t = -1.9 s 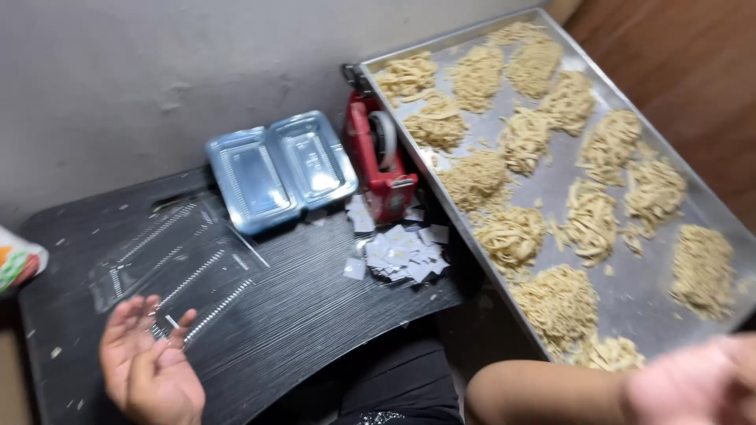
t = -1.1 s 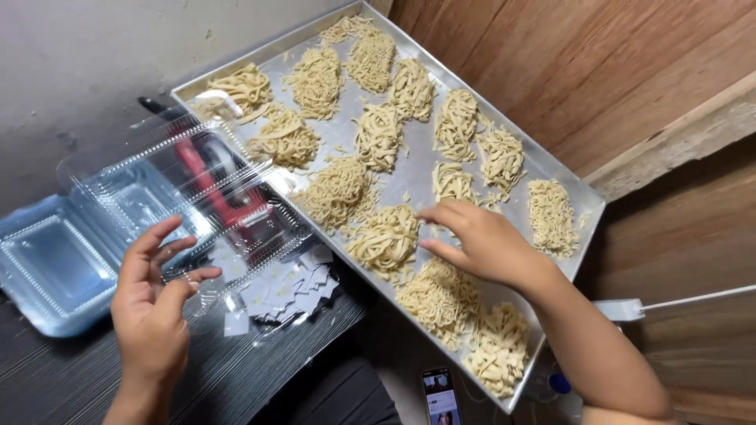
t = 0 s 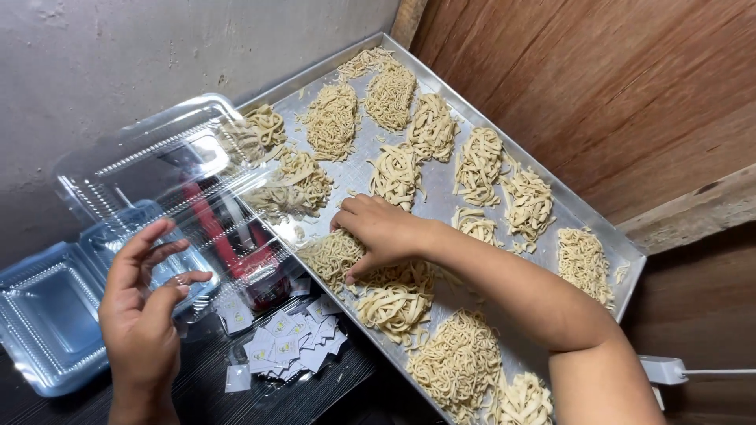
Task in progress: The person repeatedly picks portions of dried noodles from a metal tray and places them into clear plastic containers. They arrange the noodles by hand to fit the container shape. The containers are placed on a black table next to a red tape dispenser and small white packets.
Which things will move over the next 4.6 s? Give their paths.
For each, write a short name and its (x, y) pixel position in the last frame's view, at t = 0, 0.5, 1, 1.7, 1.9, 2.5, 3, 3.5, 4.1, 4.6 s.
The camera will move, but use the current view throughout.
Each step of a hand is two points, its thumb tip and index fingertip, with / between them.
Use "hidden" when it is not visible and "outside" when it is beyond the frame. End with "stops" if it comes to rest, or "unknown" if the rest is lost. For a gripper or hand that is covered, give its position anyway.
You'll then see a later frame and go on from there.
clear plastic clamshell container: (183, 203) (134, 206) (114, 210) (74, 223) (81, 220) (81, 225) (161, 227) (193, 234) (229, 236) (197, 246)
clump of dried noodles: (333, 253) (329, 255) (336, 239) (348, 229) (342, 236) (324, 249) (354, 225) (376, 184) (184, 292) (162, 319)
left hand: (176, 284)/(163, 227) (140, 296)/(115, 232) (122, 299)/(97, 234) (65, 317)/(23, 246) (69, 317)/(28, 244) (70, 314)/(31, 245) (150, 294)/(150, 235) (178, 290)/(177, 232) (182, 315)/(177, 222) (152, 336)/(149, 223)
right hand: (348, 284)/(336, 234) (351, 283)/(308, 244) (351, 255)/(327, 231) (353, 238)/(324, 232) (336, 247)/(317, 229) (333, 279)/(308, 244) (363, 224)/(342, 210) (387, 173)/(375, 149) (188, 285)/(173, 261) (195, 288)/(167, 267)

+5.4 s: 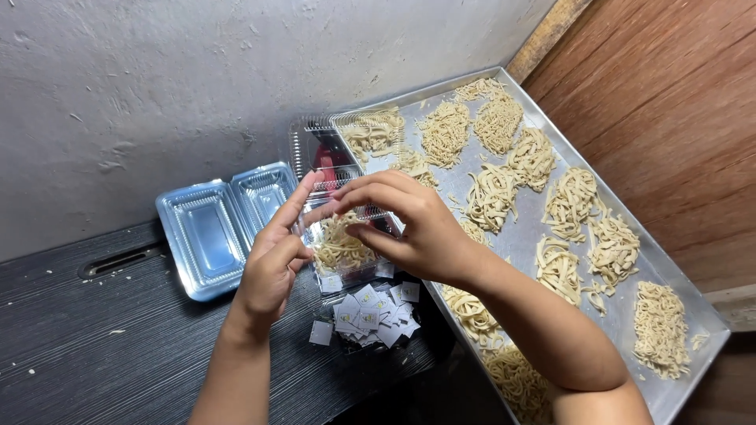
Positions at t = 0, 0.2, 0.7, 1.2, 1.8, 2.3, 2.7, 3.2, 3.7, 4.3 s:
clear plastic clamshell container: (345, 203) (346, 201) (333, 196) (310, 181) (324, 188) (363, 202) (352, 202) (352, 203) (355, 204) (245, 280)
clump of dried noodles: (343, 242) (337, 243) (334, 239) (317, 234) (328, 237) (357, 250) (344, 248) (337, 252) (337, 256) hidden
clump of dried noodles: hidden hidden hidden (449, 249) (504, 211) (478, 188) (393, 235) (383, 244) (382, 249) hidden
left hand: (305, 254)/(310, 174) (302, 255)/(307, 174) (290, 250)/(295, 169) (272, 244)/(278, 166) (285, 244)/(293, 171) (321, 252)/(331, 184) (308, 250)/(318, 178) (301, 254)/(315, 178) (301, 255)/(318, 180) (198, 354)/(197, 277)
right hand: (350, 225)/(335, 208) (383, 247)/(362, 233) (440, 229)/(414, 213) (456, 263)/(444, 237) (494, 216)/(485, 197) (483, 198)/(473, 166) (404, 233)/(388, 215) (397, 247)/(383, 219) (390, 259)/(383, 232) (340, 240)/(338, 235)

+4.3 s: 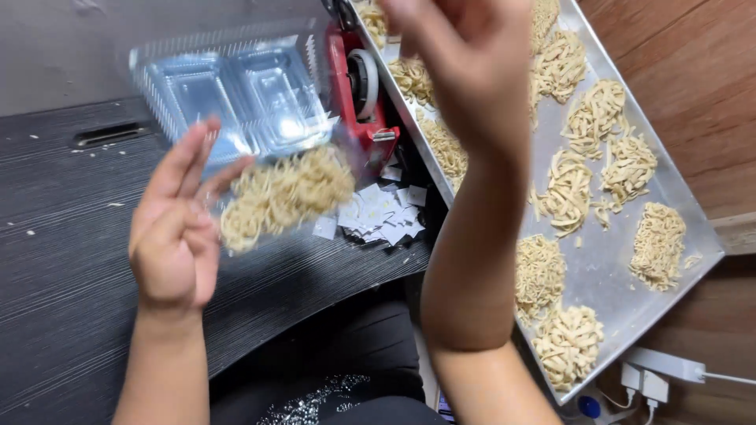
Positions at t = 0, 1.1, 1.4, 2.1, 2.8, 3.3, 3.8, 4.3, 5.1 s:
clear plastic clamshell container: (254, 142) (265, 196) (255, 205) (323, 129) (423, 48) (423, 56) (440, 64) (437, 65) (433, 66)
clump of dried noodles: hidden hidden hidden hidden (468, 151) (555, 71) (488, 72) (449, 75) hidden
left hand: (206, 212)/(200, 130) (225, 256)/(219, 186) (222, 268)/(213, 196) (282, 199)/(283, 115) (384, 103)/(391, 27) (381, 114)/(390, 41) (392, 118)/(398, 46) (394, 119)/(402, 46) (387, 118)/(392, 44)
right hand: (366, 81)/(363, 81) (302, 207)/(299, 206) (290, 240)/(276, 232) (607, 8)/(570, 11) (474, 158)/(470, 145) (557, 76)/(547, 62) (496, 56)/(468, 37) (447, 68)/(431, 38) (473, 98)/(431, 61)

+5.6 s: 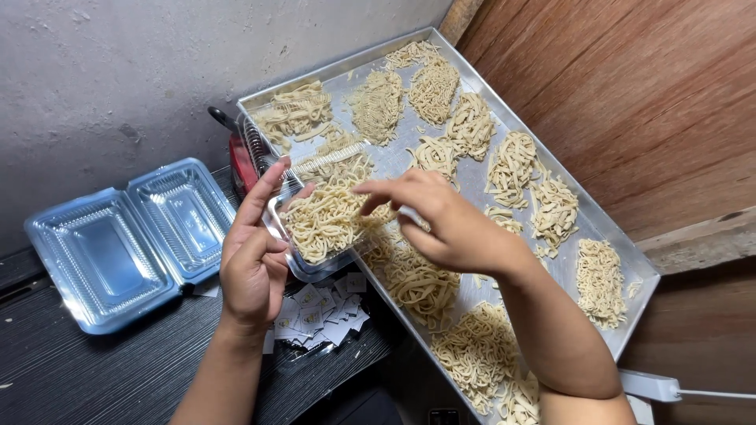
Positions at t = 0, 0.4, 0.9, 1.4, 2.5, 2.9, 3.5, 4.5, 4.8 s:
clear plastic clamshell container: (319, 179) (266, 155) (293, 172) (296, 172) (316, 182) (317, 183) (318, 184) (254, 164) (244, 159)
clump of dried noodles: hidden hidden (374, 241) (417, 187) (355, 209) (367, 197) (344, 220) hidden hidden
left hand: (281, 248)/(275, 167) (240, 240)/(218, 160) (250, 246)/(243, 161) (252, 248)/(249, 162) (262, 256)/(264, 169) (261, 260)/(265, 171) (262, 259)/(266, 173) (206, 244)/(197, 160) (196, 244)/(187, 163)
right hand: (410, 215)/(358, 190) (424, 213)/(397, 192) (375, 250)/(371, 228) (410, 190)/(398, 179) (355, 189)/(335, 190) (371, 176)/(358, 171) (346, 205)/(333, 195) (422, 221)/(407, 201) (407, 240)/(402, 223)

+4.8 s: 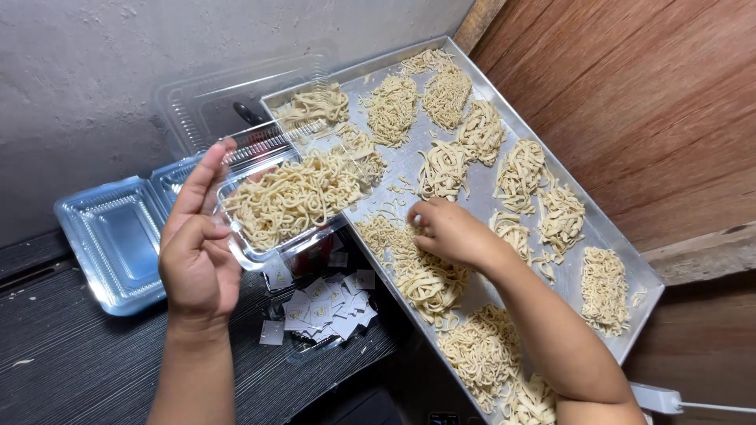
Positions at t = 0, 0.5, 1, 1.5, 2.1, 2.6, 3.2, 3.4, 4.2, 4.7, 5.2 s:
clear plastic clamshell container: (266, 151) (265, 147) (275, 157) (290, 167) (316, 179) (323, 178) (324, 174) (325, 176) (338, 181) (336, 179) (323, 175)
clump of dried noodles: hidden (383, 236) (378, 237) (417, 213) (361, 169) (326, 198) hidden hidden hidden hidden hidden
left hand: (218, 230)/(212, 153) (212, 233)/(208, 153) (220, 235)/(218, 155) (240, 229)/(244, 156) (264, 237)/(271, 161) (265, 238)/(274, 162) (270, 239)/(275, 162) (270, 240)/(273, 163) (280, 248)/(286, 167) (278, 248)/(287, 166) (264, 248)/(272, 162)
right hand: (416, 238)/(411, 222) (395, 263)/(382, 218) (383, 260)/(365, 224) (408, 218)/(400, 217) (360, 171)/(346, 163) (330, 198)/(319, 163) (387, 187)/(389, 185) (396, 192)/(394, 186) (319, 204)/(322, 193) (319, 202)/(304, 197) (400, 182)/(367, 177)

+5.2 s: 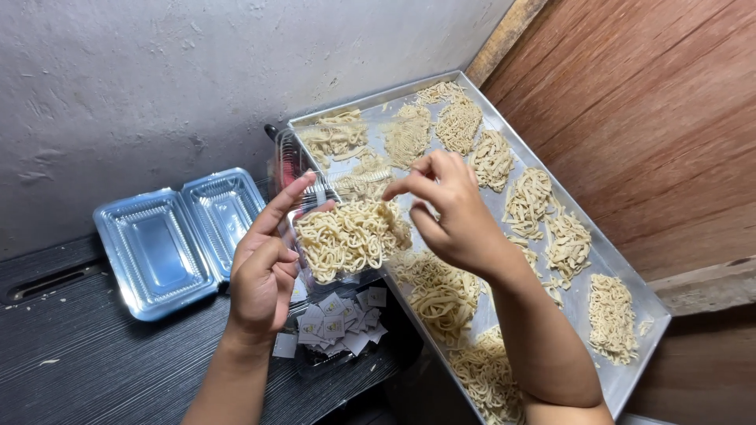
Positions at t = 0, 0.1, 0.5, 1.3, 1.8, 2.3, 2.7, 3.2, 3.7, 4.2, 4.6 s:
clear plastic clamshell container: (347, 195) (340, 193) (336, 191) (343, 195) (332, 191) (343, 200) (249, 215) outside (79, 423) outside outside
left hand: (290, 260)/(301, 181) (285, 258)/(294, 179) (284, 255)/(289, 178) (286, 257)/(295, 178) (277, 255)/(285, 179) (286, 260)/(298, 182) (185, 306)/(192, 214) outside outside outside outside
right hand: (417, 204)/(386, 198) (431, 197)/(409, 185) (425, 207)/(425, 207) (388, 231)/(367, 214) (407, 224)/(382, 208) (375, 218)/(374, 214) (312, 220)/(300, 207) outside outside outside outside

